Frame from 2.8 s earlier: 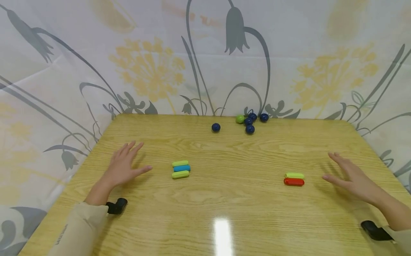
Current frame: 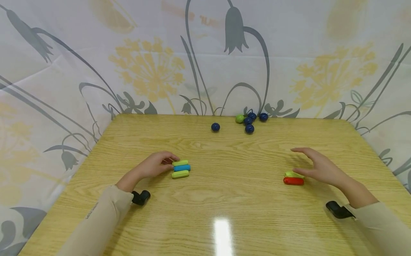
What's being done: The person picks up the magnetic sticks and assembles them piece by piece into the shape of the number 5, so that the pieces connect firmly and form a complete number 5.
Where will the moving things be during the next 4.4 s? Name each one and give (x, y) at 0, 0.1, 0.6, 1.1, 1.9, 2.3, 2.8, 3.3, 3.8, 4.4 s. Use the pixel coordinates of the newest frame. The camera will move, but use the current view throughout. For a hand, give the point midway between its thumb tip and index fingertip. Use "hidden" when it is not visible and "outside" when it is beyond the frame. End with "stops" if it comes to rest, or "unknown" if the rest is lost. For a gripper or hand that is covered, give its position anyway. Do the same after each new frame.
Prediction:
lime green magnetic stick: (180, 163) (180, 163) (181, 161) (185, 158) (195, 158) (208, 161) (224, 170) (229, 177) stops
left hand: (179, 163) (179, 163) (180, 160) (185, 157) (195, 158) (207, 161) (223, 170) (227, 176) stops
right hand: (292, 159) (291, 159) (286, 156) (283, 155) (281, 154) (277, 151) (274, 148) (269, 144) (262, 139) (258, 133)

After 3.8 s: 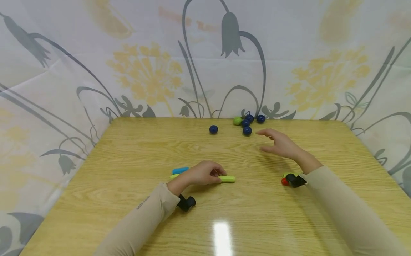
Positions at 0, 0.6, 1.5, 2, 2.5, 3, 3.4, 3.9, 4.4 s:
dark blue magnetic ball: (247, 131) (247, 131) (247, 134) (247, 142) (243, 155) (241, 168) (241, 175) stops
left hand: (225, 178) (225, 178) (225, 178) (225, 178) (225, 178) (225, 175) (225, 175) (226, 173) (222, 167)
right hand: (259, 140) (255, 135) (251, 135) (249, 144) (244, 156) (243, 169) (242, 177) stops

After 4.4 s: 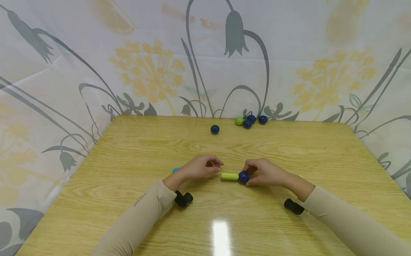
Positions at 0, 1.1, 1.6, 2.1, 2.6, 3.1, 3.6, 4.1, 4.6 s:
left hand: (223, 167) (217, 145) (218, 139) (218, 131) (218, 127) (218, 127) (219, 129) (224, 132) (223, 135)

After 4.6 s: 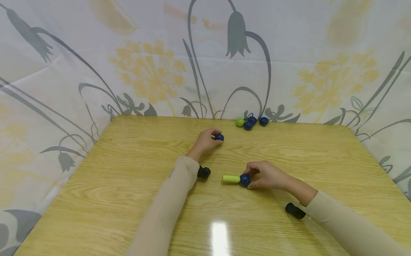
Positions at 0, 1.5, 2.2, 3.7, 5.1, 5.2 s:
lime green magnetic stick: (231, 178) (235, 172) stops
dark blue magnetic ball: (220, 138) (217, 158) (220, 170) stops
light blue magnetic stick: (183, 172) (183, 172) (183, 172) (183, 172) (189, 167) (191, 165)
left hand: (224, 136) (220, 158) (223, 170) (195, 164) (199, 158) (201, 157)
right hand: (247, 182) (251, 176) stops

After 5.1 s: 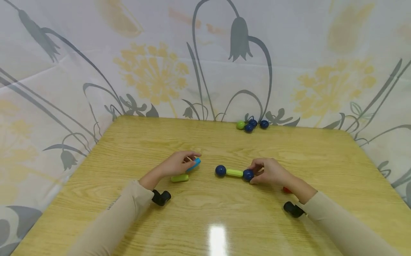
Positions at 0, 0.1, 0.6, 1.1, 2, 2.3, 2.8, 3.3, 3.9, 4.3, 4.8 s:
light blue magnetic stick: (194, 164) (195, 163) (202, 170) (212, 180) (219, 186) stops
dark blue magnetic ball: (249, 128) (249, 128) (249, 128) (249, 128) (249, 128) (249, 128) (249, 128) (249, 128) (249, 128) (249, 131) (250, 143)
left hand: (200, 159) (202, 158) (208, 164) (217, 169) (224, 174) stops
right hand: (251, 177) (251, 177) (251, 177) (251, 177) (251, 176) (251, 175) (249, 162) (251, 149) (252, 132) (253, 134) (250, 144)

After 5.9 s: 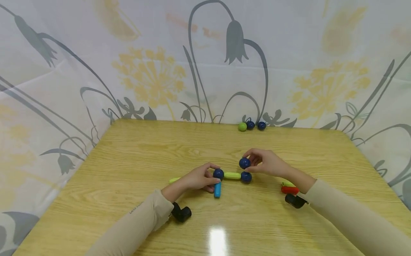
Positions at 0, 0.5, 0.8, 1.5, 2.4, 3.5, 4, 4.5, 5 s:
dark blue magnetic ball: (245, 163) (242, 173) (239, 179) (228, 195) (207, 207) (219, 200) stops
right hand: (245, 165) (242, 174) (238, 181) (229, 196) (215, 209) (221, 201) (230, 197) (248, 197) (262, 195)

